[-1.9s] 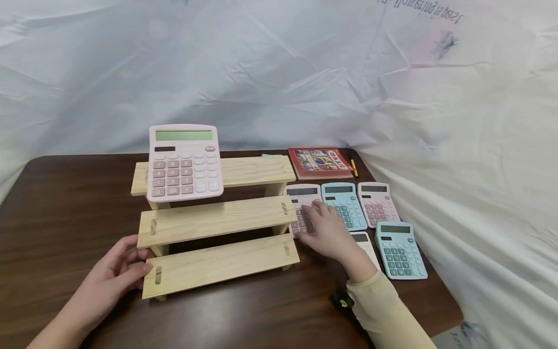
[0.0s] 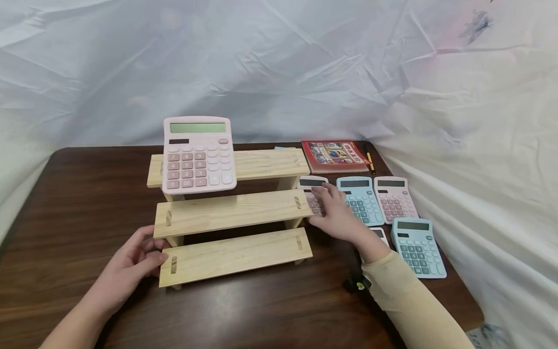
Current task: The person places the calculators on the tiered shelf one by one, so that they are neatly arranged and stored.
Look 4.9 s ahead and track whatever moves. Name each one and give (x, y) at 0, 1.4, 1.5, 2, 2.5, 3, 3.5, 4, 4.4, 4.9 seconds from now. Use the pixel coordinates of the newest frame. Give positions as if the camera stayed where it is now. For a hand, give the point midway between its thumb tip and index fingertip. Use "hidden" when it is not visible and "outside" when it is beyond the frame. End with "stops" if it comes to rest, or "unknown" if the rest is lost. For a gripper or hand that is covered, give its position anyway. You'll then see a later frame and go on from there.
pink calculator with dark display: (314, 198) (280, 156) (277, 155) (265, 153) stops
white calculator: (381, 240) (381, 240) (381, 240) (381, 240) (381, 240) (381, 240) (381, 240) (381, 240) (376, 263) (376, 261)
right hand: (314, 203) (273, 172) (268, 171) (248, 171) (246, 171) (271, 174) (336, 209) (358, 239) (361, 249) (368, 247)

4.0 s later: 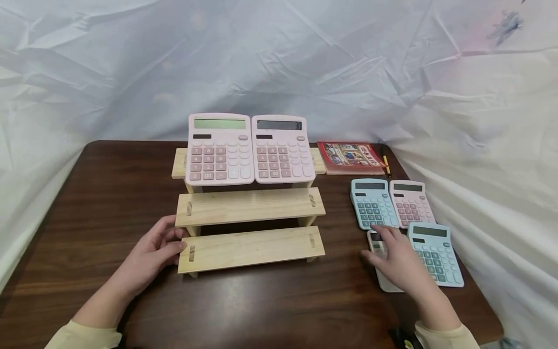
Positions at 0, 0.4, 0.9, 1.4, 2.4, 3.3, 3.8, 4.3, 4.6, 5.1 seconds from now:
white calculator: (388, 261) (389, 261) (389, 260) (384, 253) (333, 225) (257, 214) (243, 215) (246, 215) (248, 215) (228, 211)
right hand: (371, 241) (374, 250) (381, 249) (378, 237) (324, 222) (251, 214) (235, 221) (249, 232) (261, 230) (234, 236)

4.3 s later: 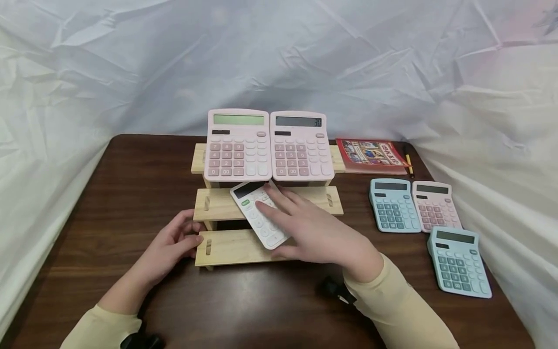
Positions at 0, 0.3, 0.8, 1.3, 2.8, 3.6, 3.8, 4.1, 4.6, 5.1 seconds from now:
white calculator: (262, 213) (265, 213) (246, 208) (238, 203) (231, 205) stops
right hand: (265, 230) (277, 228) (250, 233) (239, 230) (234, 233) (292, 226) (314, 223) (355, 219) (416, 230) (453, 243)

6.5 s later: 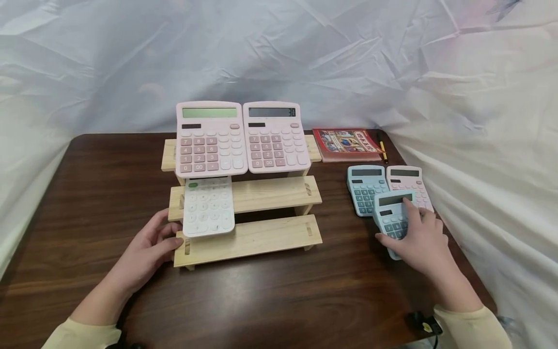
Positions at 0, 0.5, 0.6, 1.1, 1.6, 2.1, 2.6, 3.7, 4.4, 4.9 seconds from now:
blue calculator: (401, 224) (381, 214) (375, 212) (351, 204) (333, 209) (307, 214) (291, 210) (279, 205) (279, 205) (275, 198)
right hand: (396, 217) (378, 208) (371, 205) (345, 201) (328, 212) (302, 219) (285, 213) (275, 213) (284, 228) (280, 215)

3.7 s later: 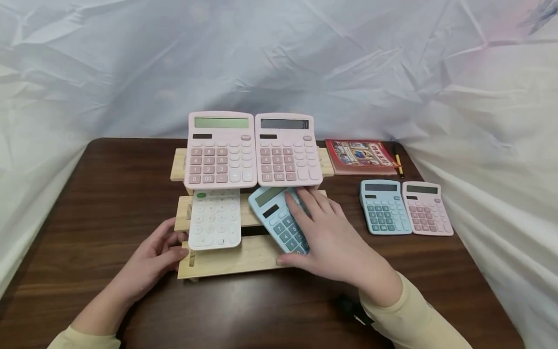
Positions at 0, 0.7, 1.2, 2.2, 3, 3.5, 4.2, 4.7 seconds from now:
blue calculator: (288, 220) (287, 220) (284, 212) (287, 202) stops
right hand: (283, 228) (292, 245) (288, 231) (283, 220) (343, 201) (365, 185) (375, 196) (372, 195)

